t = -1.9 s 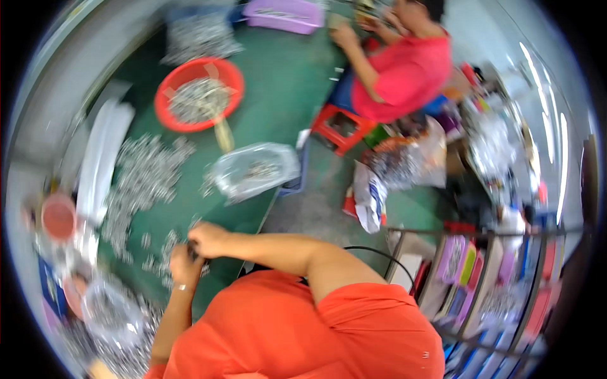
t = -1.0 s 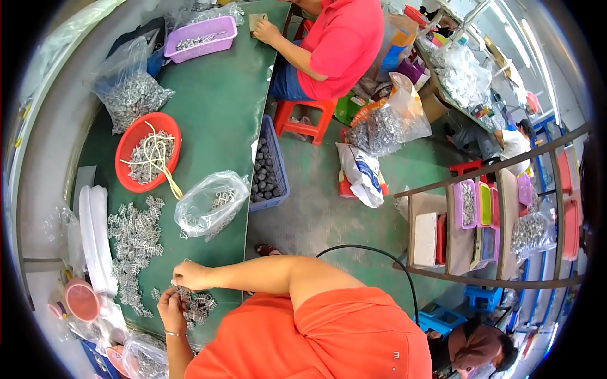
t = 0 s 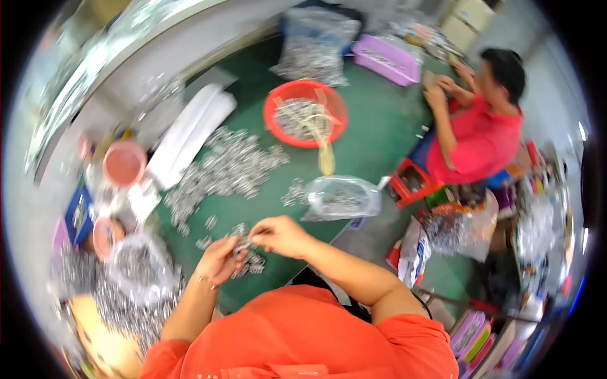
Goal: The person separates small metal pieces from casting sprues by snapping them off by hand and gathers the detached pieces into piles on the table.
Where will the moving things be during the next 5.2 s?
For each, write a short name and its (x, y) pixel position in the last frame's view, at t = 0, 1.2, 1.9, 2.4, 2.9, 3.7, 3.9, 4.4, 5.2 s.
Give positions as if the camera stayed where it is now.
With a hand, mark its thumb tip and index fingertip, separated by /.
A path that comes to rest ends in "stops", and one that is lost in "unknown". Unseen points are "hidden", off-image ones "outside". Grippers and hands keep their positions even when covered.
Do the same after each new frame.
silver leaf-shaped metal piece: hidden (254, 229) (254, 229) (254, 229) (252, 234) (258, 231) (252, 231) (240, 248) hidden
bunch of silver metal leaves: (239, 247) (238, 256) (233, 255) (229, 257) (234, 260) (235, 266) (239, 264) (246, 255) (183, 274)
left hand: (232, 236)/(245, 242) (248, 252)/(245, 250) (244, 257)/(243, 251) (240, 253)/(241, 248) (228, 246)/(234, 245) (231, 256)/(235, 251) (234, 254)/(239, 249) (247, 247)/(250, 242) (171, 270)/(178, 264)
right hand: (253, 239)/(250, 236) (264, 256)/(264, 248) (274, 231)/(274, 231) (288, 230)/(286, 226) (263, 228)/(263, 228) (270, 230)/(268, 223) (266, 226)/(263, 225) (256, 232)/(261, 248) (197, 246)/(193, 248)

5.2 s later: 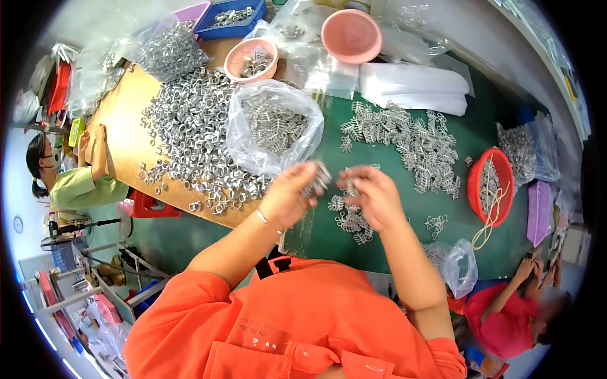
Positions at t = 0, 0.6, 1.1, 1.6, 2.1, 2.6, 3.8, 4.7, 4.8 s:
bunch of silver metal leaves: hidden hidden hidden hidden hidden hidden (353, 182) (354, 196) (353, 196)
bunch of silver metal leaves: hidden hidden hidden hidden hidden hidden (397, 201) (405, 216) (386, 211)
left hand: (311, 167)/(319, 168) (260, 134)/(255, 108) (289, 131)/(289, 125) (336, 195)/(333, 181) (345, 182)/(345, 180) (349, 188)/(349, 188) (364, 192)/(356, 188) (365, 205)/(359, 200) (366, 208)/(362, 202)
right hand: (357, 177)/(348, 173) (377, 177)/(380, 172) (345, 180)/(349, 166) (389, 188)/(390, 180) (377, 175)/(380, 169) (364, 190)/(362, 181) (394, 200)/(403, 194) (401, 203)/(401, 202) (383, 211)/(387, 202)

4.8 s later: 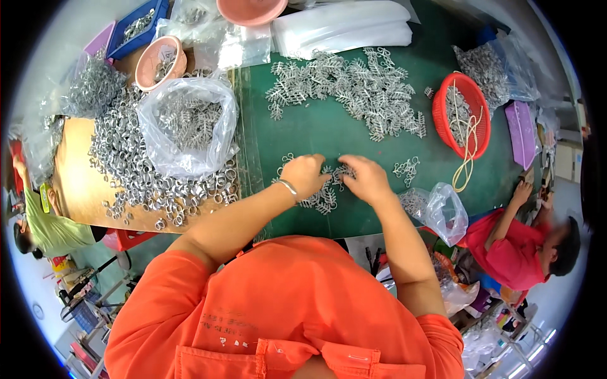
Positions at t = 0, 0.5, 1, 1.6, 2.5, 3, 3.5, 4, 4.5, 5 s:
bunch of silver metal leaves: (304, 167) (298, 167) (291, 168) (306, 183) (318, 173) (320, 180) (321, 186) (318, 184) (315, 182) (301, 187)
bunch of silver metal leaves: (347, 171) (366, 178) (367, 177) (368, 177) (380, 196) (343, 192) (356, 192) (357, 186) (371, 170) hidden
left hand: (324, 174)/(319, 169) (325, 164)/(318, 162) (293, 157)/(300, 156) (315, 192)/(311, 185) (318, 174)/(320, 168) (323, 178)/(322, 168) (337, 193)/(334, 186) (337, 189)/(337, 186) (324, 164)/(325, 171) (299, 156)/(315, 157)
right hand: (344, 172)/(345, 162) (366, 172)/(363, 172) (323, 187)/(322, 175) (362, 169)/(359, 168) (391, 184)/(383, 177) (335, 198)/(338, 183) (359, 193)/(358, 177) (355, 190)/(351, 172) (365, 175)/(366, 158) (297, 205)/(299, 182)

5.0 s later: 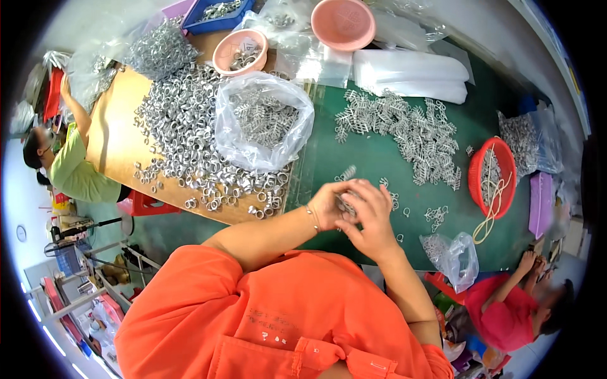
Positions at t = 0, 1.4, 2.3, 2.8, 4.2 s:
small bunch of silver metal leaves: hidden (335, 186) (321, 193) (258, 114) hidden
left hand: (350, 177)/(363, 182) (340, 195)/(334, 189) (329, 180)/(334, 184) (253, 98)/(256, 97) (367, 208)/(366, 205)
right hand: (341, 220)/(349, 199) (379, 221)/(376, 218) (374, 197)/(373, 191) (364, 191)/(367, 183) (382, 210)/(383, 203)

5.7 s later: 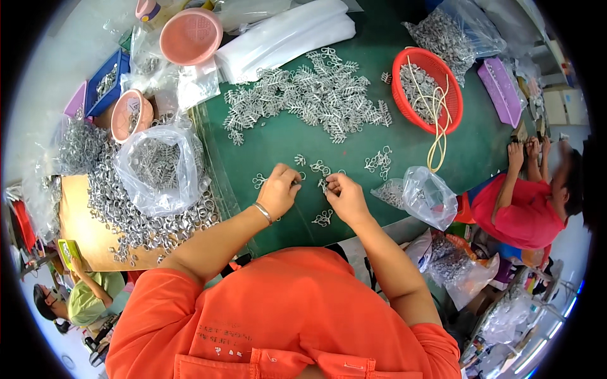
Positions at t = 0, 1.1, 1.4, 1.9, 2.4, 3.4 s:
left hand: (300, 187)/(297, 178) (309, 185)/(308, 176) (309, 173)/(307, 171) (308, 174)/(305, 171) (295, 166)/(294, 165) (304, 193)/(302, 187)
right hand: (327, 192)/(329, 181) (319, 183)/(321, 176) (319, 183)/(316, 173) (328, 183)/(329, 175) (346, 168)/(346, 161) (325, 200)/(325, 196)

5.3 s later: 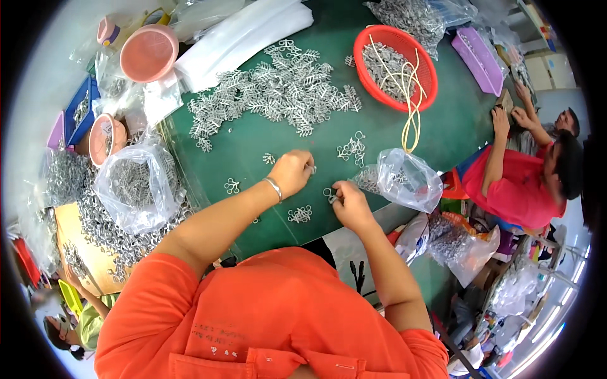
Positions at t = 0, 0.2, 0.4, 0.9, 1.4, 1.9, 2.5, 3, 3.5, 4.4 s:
bunch of ring-shaped metal sprues: (332, 195) (323, 189) (318, 183) stops
left hand: (310, 168)/(309, 164) (312, 186)/(313, 182) (309, 184)/(309, 179) (315, 177)/(311, 169) (300, 212)/(301, 208) (294, 207)/(295, 207) (302, 198)/(299, 191) (294, 206)/(292, 192) (290, 204)/(292, 196) (291, 211)/(294, 207)
right hand: (337, 195)/(338, 187) (327, 191)/(329, 184) (324, 186)/(324, 176) (336, 167)/(339, 163) (347, 154)/(353, 143) (342, 163)/(346, 161) (319, 191)/(314, 188) (316, 186)/(320, 182) (349, 157)/(349, 145) (345, 140)/(343, 136)

